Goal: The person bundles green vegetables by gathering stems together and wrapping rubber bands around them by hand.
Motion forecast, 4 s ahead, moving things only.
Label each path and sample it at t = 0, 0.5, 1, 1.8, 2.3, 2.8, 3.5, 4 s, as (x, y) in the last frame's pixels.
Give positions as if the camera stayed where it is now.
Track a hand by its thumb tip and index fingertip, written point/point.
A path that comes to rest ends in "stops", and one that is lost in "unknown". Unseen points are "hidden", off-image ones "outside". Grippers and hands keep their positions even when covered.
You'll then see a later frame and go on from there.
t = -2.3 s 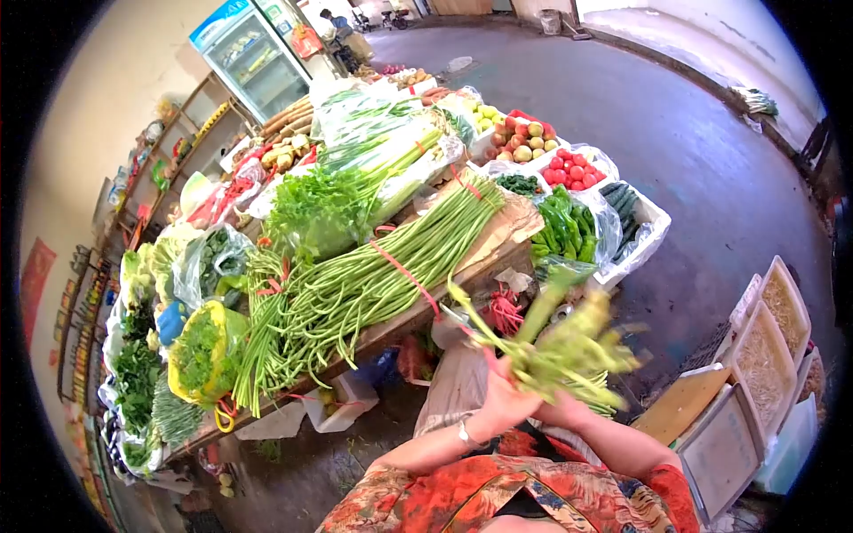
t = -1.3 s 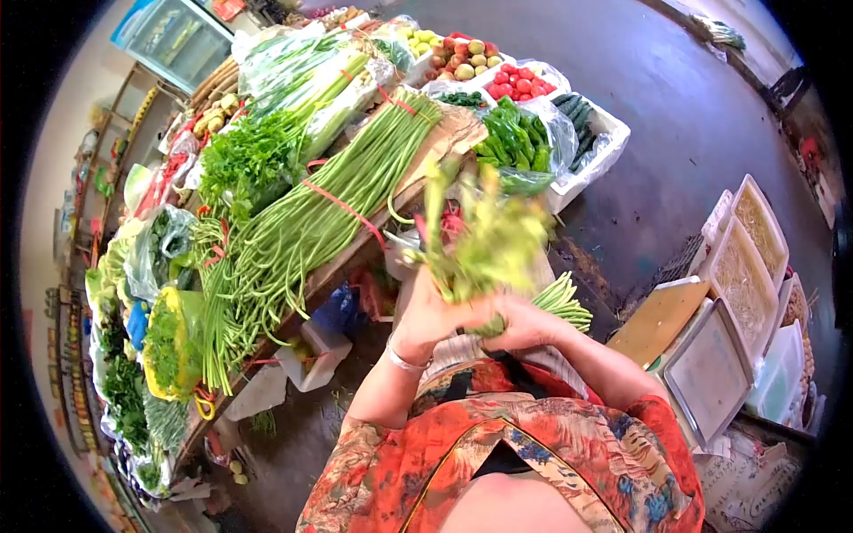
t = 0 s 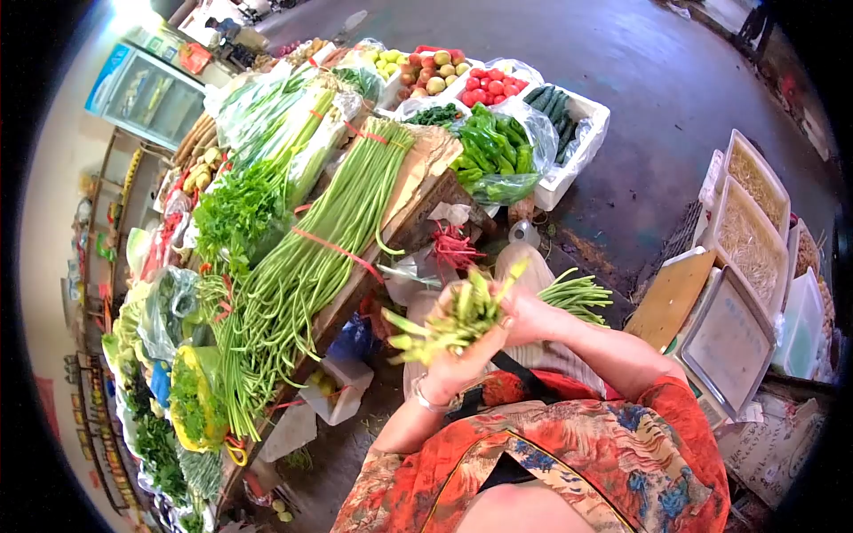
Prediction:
bunch of green garlic scapes with a red tie: (490, 314) (546, 308) (547, 310) (530, 313) (539, 306) (526, 304) (493, 283) (499, 289)
left hand: (514, 331)/(488, 284) (541, 325)/(526, 289) (532, 317)/(527, 291) (546, 351)/(548, 317) (530, 312)/(527, 291) (520, 302)/(506, 273) (504, 283)/(489, 269) (491, 270)/(480, 259)
right hand: (474, 333)/(454, 302) (480, 341)/(473, 321) (480, 336)/(475, 315) (514, 311)/(501, 310) (501, 336)/(491, 323) (492, 330)/(484, 311) (485, 332)/(475, 307) (485, 321)/(487, 305)

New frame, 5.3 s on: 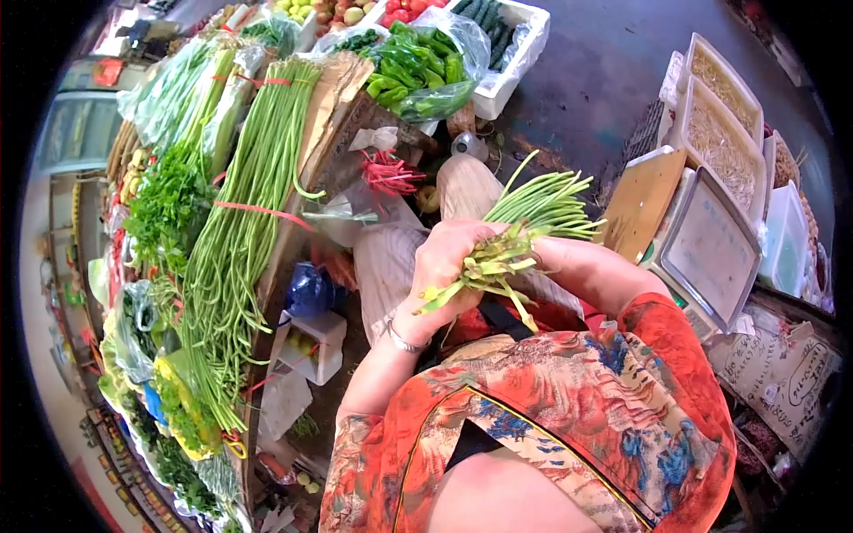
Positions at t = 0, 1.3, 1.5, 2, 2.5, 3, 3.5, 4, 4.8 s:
bunch of green garlic scapes with a red tie: (513, 240) (432, 245) (444, 243) (425, 214) (421, 238) (422, 231) (427, 231) (425, 233) (387, 239)
left hand: (492, 268)/(497, 240) (387, 237)/(367, 202) (428, 249)/(401, 211) (345, 265)/(385, 168) (410, 238)/(410, 172) (413, 215)/(406, 202) (403, 211)/(397, 206) (396, 214)/(395, 215) (409, 228)/(410, 218)
right hand: (444, 268)/(430, 254) (469, 251)/(451, 223) (466, 251)/(450, 234) (477, 233)/(461, 208) (474, 271)/(456, 253) (447, 245)/(430, 220) (447, 243)/(433, 217) (460, 238)/(455, 226) (460, 265)/(443, 236)

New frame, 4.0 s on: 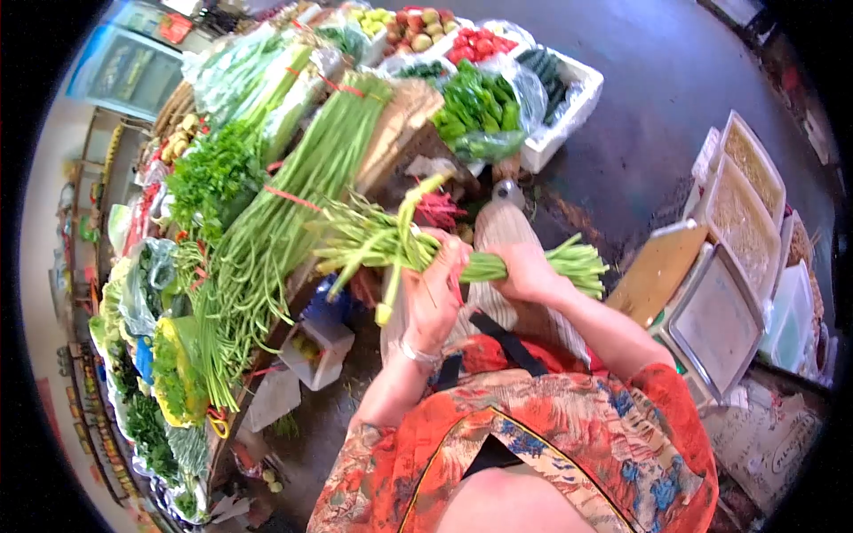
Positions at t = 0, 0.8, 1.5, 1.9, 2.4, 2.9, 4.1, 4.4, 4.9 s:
bunch of green garlic scapes with a red tie: (467, 264) (434, 261) (441, 259) (440, 261) (448, 264) (448, 260) (437, 265) (432, 262) (416, 263)
left hand: (451, 240)/(449, 241) (462, 254)/(463, 246) (469, 249)/(468, 246) (475, 253)/(470, 252) (485, 265)/(473, 262) (477, 259)/(470, 259) (438, 242)/(434, 248) (428, 244)/(427, 247) (444, 258)/(446, 250)
right hand: (494, 276)/(491, 264) (492, 298)/(481, 270) (495, 273)/(488, 250) (492, 273)/(495, 257) (505, 279)/(500, 263) (509, 281)/(499, 259) (489, 280)/(484, 249) (494, 275)/(492, 261) (493, 301)/(488, 276)

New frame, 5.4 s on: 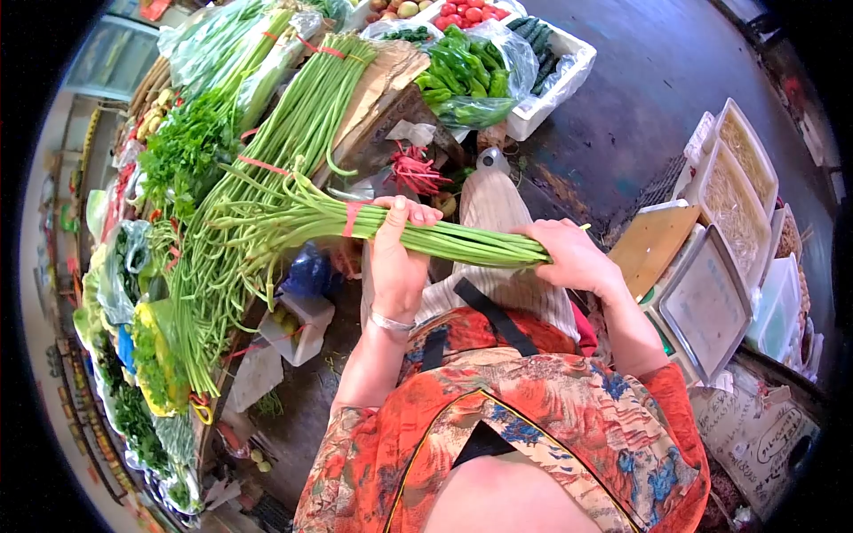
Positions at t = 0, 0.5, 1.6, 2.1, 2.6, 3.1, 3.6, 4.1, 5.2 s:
bunch of green garlic scapes with a red tie: (397, 229) (408, 230) (384, 249) (382, 240) (427, 230) stops
left hand: (402, 200)/(403, 207) (399, 196)/(400, 205) (445, 232)/(435, 244) (424, 224)/(421, 232) (458, 216)/(456, 226) (464, 225)/(460, 230) (458, 229)/(457, 236) (458, 228)/(457, 239) (462, 227)/(459, 230)
right hand: (539, 263)/(519, 235) (550, 228)/(553, 184) (490, 254)/(481, 234) (495, 260)/(492, 240) (491, 219)/(477, 204) (489, 189)/(478, 186) (488, 209)/(470, 193) (478, 202)/(475, 195) (479, 223)/(467, 201)

